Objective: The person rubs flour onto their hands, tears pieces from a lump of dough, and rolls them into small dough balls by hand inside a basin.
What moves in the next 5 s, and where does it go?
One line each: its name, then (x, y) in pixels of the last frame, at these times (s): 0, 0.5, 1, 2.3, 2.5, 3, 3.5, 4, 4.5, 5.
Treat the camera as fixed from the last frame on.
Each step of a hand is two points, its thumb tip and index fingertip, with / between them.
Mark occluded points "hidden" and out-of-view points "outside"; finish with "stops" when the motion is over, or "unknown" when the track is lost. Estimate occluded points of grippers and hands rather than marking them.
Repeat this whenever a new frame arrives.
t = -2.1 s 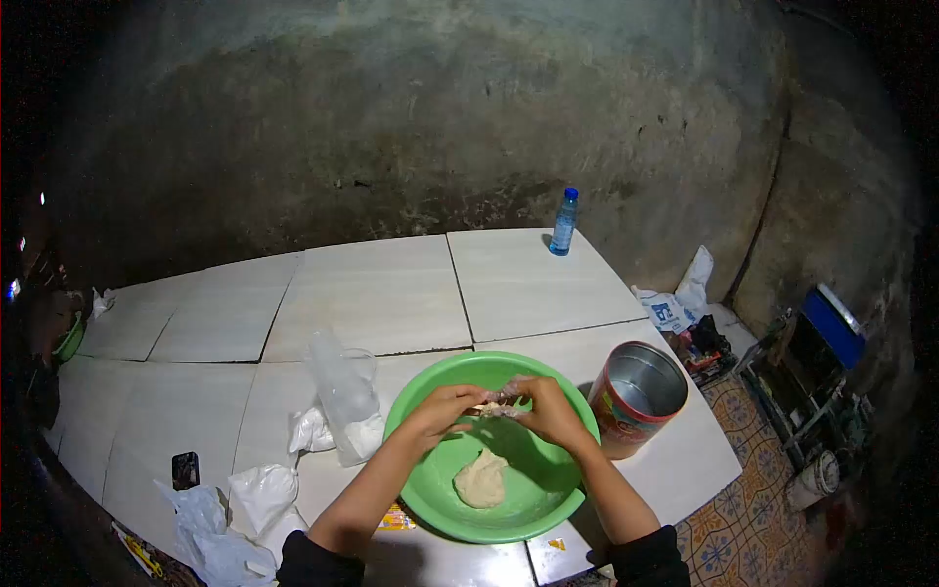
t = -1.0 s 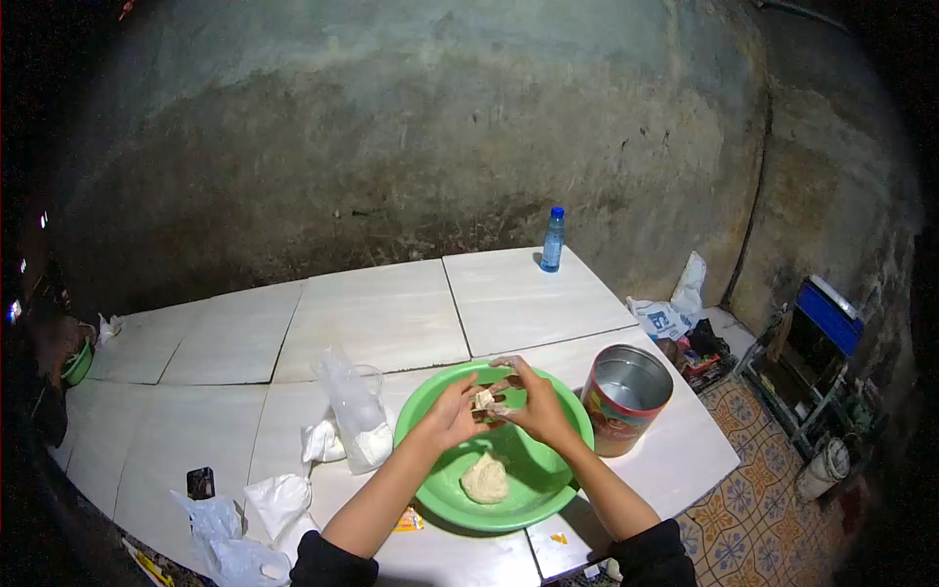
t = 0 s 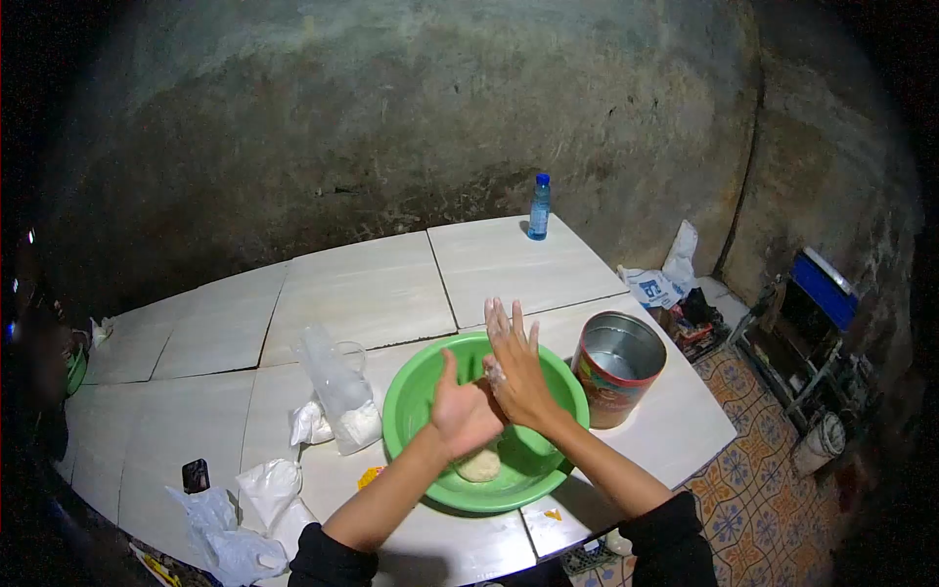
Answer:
left hand: (440, 341)/(516, 351) (448, 336)/(511, 339) (438, 324)/(503, 335) (423, 355)/(429, 357) (439, 369)/(442, 361) (446, 351)/(455, 344) (429, 346)/(466, 342) (435, 348)/(471, 344) (428, 349)/(452, 337) (432, 351)/(451, 339)
right hand: (473, 367)/(487, 312) (447, 382)/(445, 331) (445, 392)/(433, 335) (509, 413)/(498, 401) (505, 438)/(498, 427) (493, 439)/(481, 425) (498, 416)/(487, 400) (499, 380)/(502, 375) (489, 430)/(472, 427) (492, 441)/(469, 428)

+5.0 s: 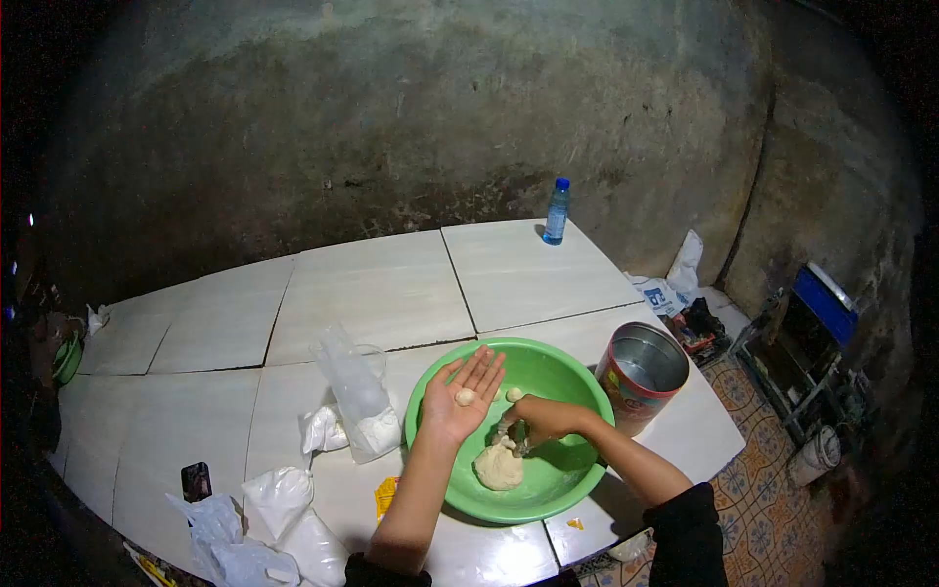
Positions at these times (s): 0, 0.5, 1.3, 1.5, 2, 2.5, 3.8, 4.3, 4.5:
small dough ball: (465, 396) (464, 398) (478, 398) (478, 397) (474, 396) (481, 409) (531, 397) hidden hidden
left hand: (463, 358)/(480, 346) (462, 362)/(482, 351) (475, 361)/(503, 358) (480, 359)/(504, 354) (455, 348)/(490, 346) (433, 349)/(497, 346) (530, 384)/(546, 376) (485, 354)/(526, 366) (474, 356)/(528, 361)
right hand: (520, 451)/(496, 437) (521, 420)/(511, 407) (504, 390)/(488, 363) (499, 392)/(486, 369) (521, 395)/(504, 374) (472, 435)/(468, 372) (537, 346)/(536, 303) (519, 411)/(509, 377) (522, 429)/(508, 391)

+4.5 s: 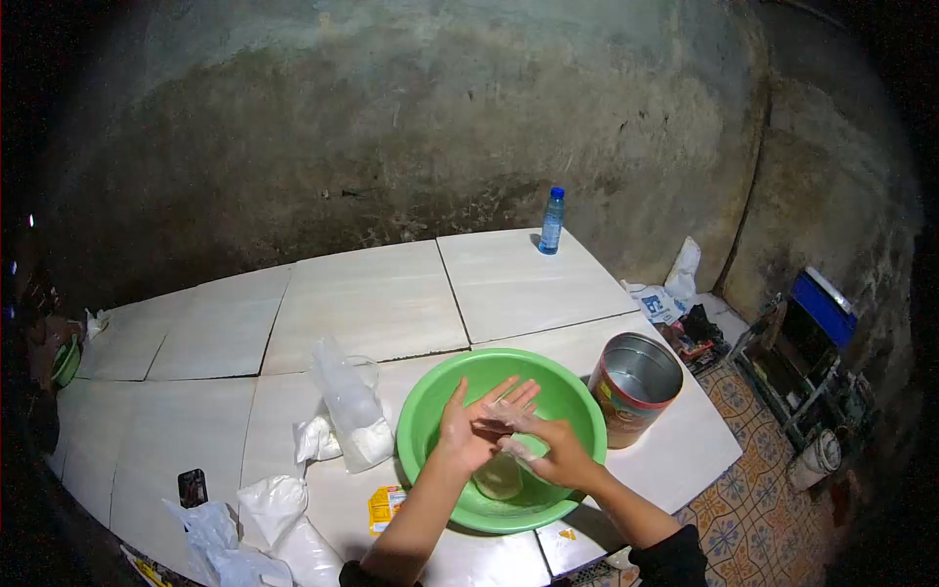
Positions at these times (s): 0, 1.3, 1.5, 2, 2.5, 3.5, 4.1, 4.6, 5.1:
small dough ball: hidden hidden hidden hidden hidden hidden (525, 404) (486, 417) (486, 419)
left hand: (464, 369)/(519, 374) (493, 372)/(541, 396) (462, 363)/(530, 377) (455, 363)/(523, 379) (469, 365)/(529, 376) (470, 361)/(546, 388) (496, 374)/(535, 388) (482, 385)/(507, 381) (464, 367)/(514, 362)
right hand: (511, 442)/(497, 405) (486, 436)/(484, 352) (465, 497)/(443, 417) (475, 484)/(451, 411) (482, 497)/(448, 425) (484, 490)/(465, 416) (508, 415)/(513, 352) (527, 419)/(515, 385) (504, 463)/(499, 411)

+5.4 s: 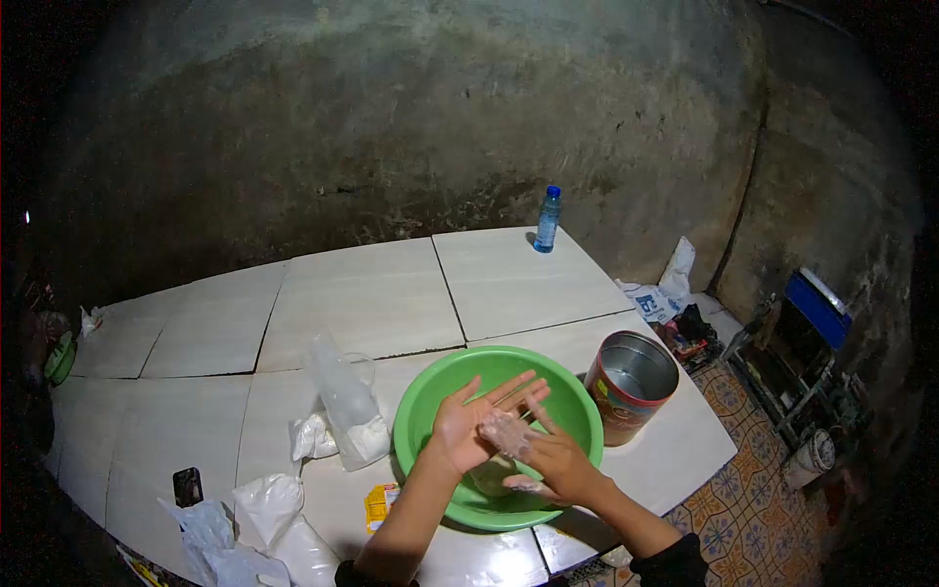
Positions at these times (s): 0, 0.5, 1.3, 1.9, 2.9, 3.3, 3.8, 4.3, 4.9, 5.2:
small dough ball: hidden hidden (503, 432) (559, 400) (551, 406) (515, 406) stops
left hand: (482, 369)/(535, 372) (502, 382)/(538, 382) (496, 380)/(504, 387) (540, 402)/(536, 390) (519, 398)/(518, 395) (504, 392)/(512, 389) (477, 413)/(468, 395) (479, 437)/(467, 421) stops
right hand: (502, 482)/(487, 433) (501, 478)/(500, 424) (503, 462)/(507, 402) (619, 417)/(599, 408) (614, 432)/(597, 426) (605, 428)/(590, 425) (535, 464)/(523, 446) (512, 450)/(502, 446) (508, 462)/(483, 439) (506, 451)/(500, 444)

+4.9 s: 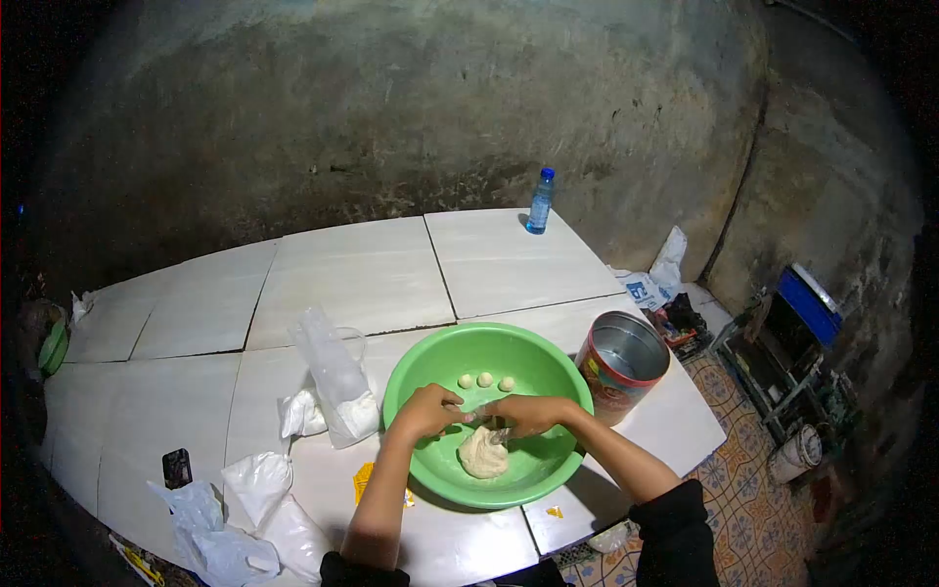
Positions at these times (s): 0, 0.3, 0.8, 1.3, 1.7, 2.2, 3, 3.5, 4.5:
large lump of dough: (483, 453) (484, 454) (495, 439) (498, 441) (496, 448) stops
green plastic basin: (489, 415) (489, 415) (481, 397) stops
left hand: (471, 417)/(457, 399) (475, 417)/(463, 399) (511, 434)/(497, 392) (509, 454)/(507, 433) (508, 444)/(497, 435) (513, 451)/(508, 432) (496, 444)/(491, 438) (505, 453)/(507, 444) (507, 463)/(502, 407)
right hand: (499, 439)/(474, 416) (496, 429)/(490, 421) (504, 409)/(490, 400) (527, 415)/(513, 401) (516, 446)/(491, 410) (518, 417)/(506, 407) (513, 437)/(508, 427) (526, 435)/(528, 440) (515, 440)/(515, 419)

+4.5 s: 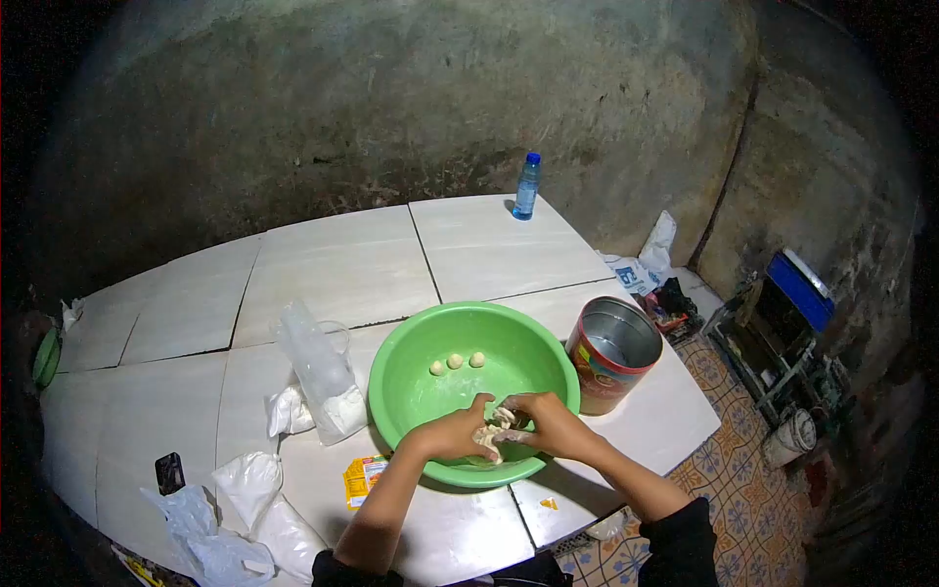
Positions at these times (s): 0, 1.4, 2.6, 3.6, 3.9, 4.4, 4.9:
small piece of dough: (503, 417) (512, 378) (501, 379) (484, 403) hidden hidden hidden
left hand: (498, 456)/(491, 398) (497, 382)/(511, 379) (486, 382)/(496, 362) (471, 359)/(506, 353) (447, 354)/(497, 355) (459, 348)/(532, 361) (453, 362)/(534, 369)
right hand: (505, 432)/(504, 411) (511, 399)/(504, 381) (515, 388)/(508, 372) (496, 415)/(489, 380) (475, 422)/(474, 366) (460, 436)/(466, 357) (448, 447)/(438, 367)

